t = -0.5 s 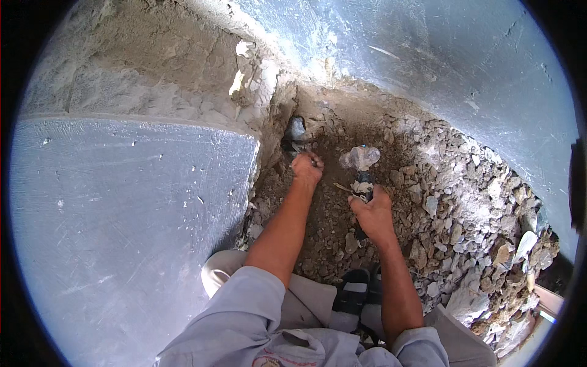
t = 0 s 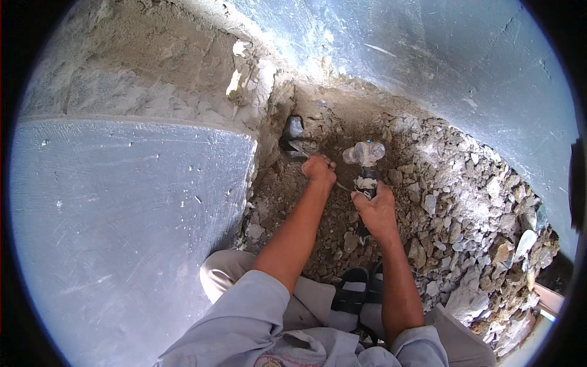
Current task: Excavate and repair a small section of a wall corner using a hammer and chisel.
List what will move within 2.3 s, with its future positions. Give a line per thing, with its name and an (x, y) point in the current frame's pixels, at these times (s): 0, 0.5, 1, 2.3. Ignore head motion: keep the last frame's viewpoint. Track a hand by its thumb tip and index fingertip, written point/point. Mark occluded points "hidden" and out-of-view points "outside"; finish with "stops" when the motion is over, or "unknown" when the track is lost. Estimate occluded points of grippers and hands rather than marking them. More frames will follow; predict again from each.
steel lump hammer with black handle: (366, 174) (366, 175) (369, 176) (303, 161)
thin metal chisel: (311, 158) (302, 147) (311, 154) (283, 151)
left hand: (314, 154)/(316, 153) (295, 143)/(297, 138) (313, 150)/(316, 149) (296, 141)/(307, 135)
right hand: (356, 193)/(362, 191) (356, 195)/(361, 189) (359, 194)/(364, 189) (322, 170)/(328, 164)

